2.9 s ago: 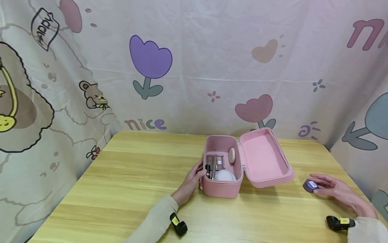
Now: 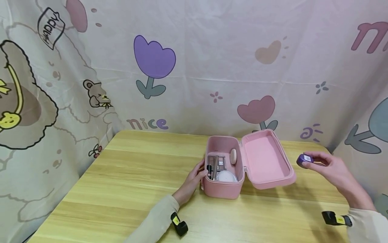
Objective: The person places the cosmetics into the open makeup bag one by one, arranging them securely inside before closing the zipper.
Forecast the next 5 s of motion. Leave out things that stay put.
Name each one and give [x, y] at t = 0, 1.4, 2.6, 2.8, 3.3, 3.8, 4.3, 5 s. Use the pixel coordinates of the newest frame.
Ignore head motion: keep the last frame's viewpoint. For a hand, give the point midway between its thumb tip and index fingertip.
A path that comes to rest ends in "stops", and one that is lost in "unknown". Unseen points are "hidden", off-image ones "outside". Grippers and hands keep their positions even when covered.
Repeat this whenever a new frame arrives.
small purple cosmetic jar: [304, 161] [269, 147] [249, 134] [248, 132] [239, 131] [232, 133] [230, 136] [227, 144]
right hand: [302, 161] [265, 148] [245, 134] [243, 132] [236, 131] [229, 134] [226, 137] [226, 141]

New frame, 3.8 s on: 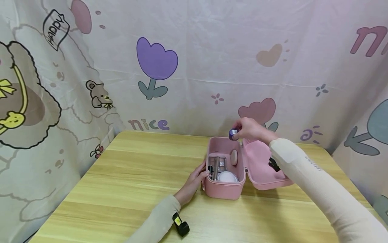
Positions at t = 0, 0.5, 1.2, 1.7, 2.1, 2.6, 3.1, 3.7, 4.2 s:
small purple cosmetic jar: [233, 134] [231, 137] [228, 145] [228, 159] stops
right hand: [230, 135] [227, 138] [227, 142] [227, 140] [234, 134] [249, 126] [282, 137] [287, 162] [285, 162]

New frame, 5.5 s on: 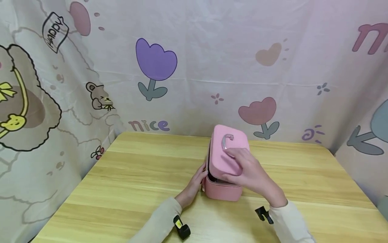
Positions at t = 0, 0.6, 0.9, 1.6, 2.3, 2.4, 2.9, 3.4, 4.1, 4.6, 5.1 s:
left hand: [204, 168] [204, 166] [200, 164] [207, 160] [202, 153] [207, 157] [214, 168] [210, 166] [209, 166] [209, 168] [212, 171]
right hand: [220, 166] [214, 171] [213, 171] [241, 156] [243, 166] [243, 171] [236, 186] [242, 190] [229, 195] [219, 197] [222, 198]

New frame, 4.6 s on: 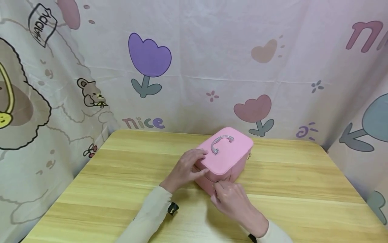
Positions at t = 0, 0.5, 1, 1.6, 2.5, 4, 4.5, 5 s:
pink makeup case with silver handle: [223, 161] [217, 160] [215, 161] [214, 161] [213, 163] [212, 166] stops
left hand: [204, 166] [207, 170] [207, 170] [194, 167] [202, 169] [207, 177] [188, 162] [194, 167]
right hand: [214, 195] [217, 196] [219, 196] [232, 195] [237, 193] [218, 207] [234, 209] [239, 205]

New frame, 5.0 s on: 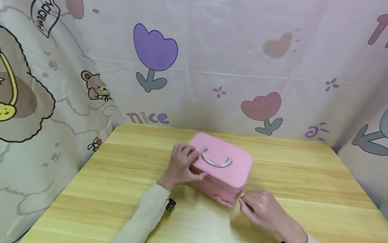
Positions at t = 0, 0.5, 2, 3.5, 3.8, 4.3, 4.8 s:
pink makeup case with silver handle: [219, 169] [219, 169] [219, 170] [225, 174] stops
left hand: [200, 166] [202, 171] [187, 162] [194, 175] [195, 176] [197, 177] [198, 176]
right hand: [246, 207] [242, 206] [245, 199] [231, 205] [230, 207] [228, 209] [242, 207]

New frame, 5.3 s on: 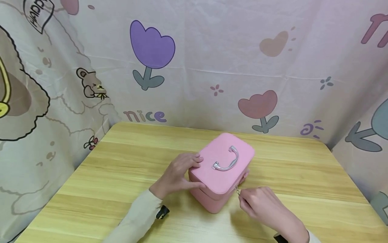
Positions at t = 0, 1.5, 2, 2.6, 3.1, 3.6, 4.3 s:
left hand: [198, 179] [207, 188] [211, 189] [201, 181] [199, 181] [205, 184] [217, 191]
right hand: [244, 205] [233, 217] [233, 216] [251, 214] [250, 218] [241, 219] [238, 221]

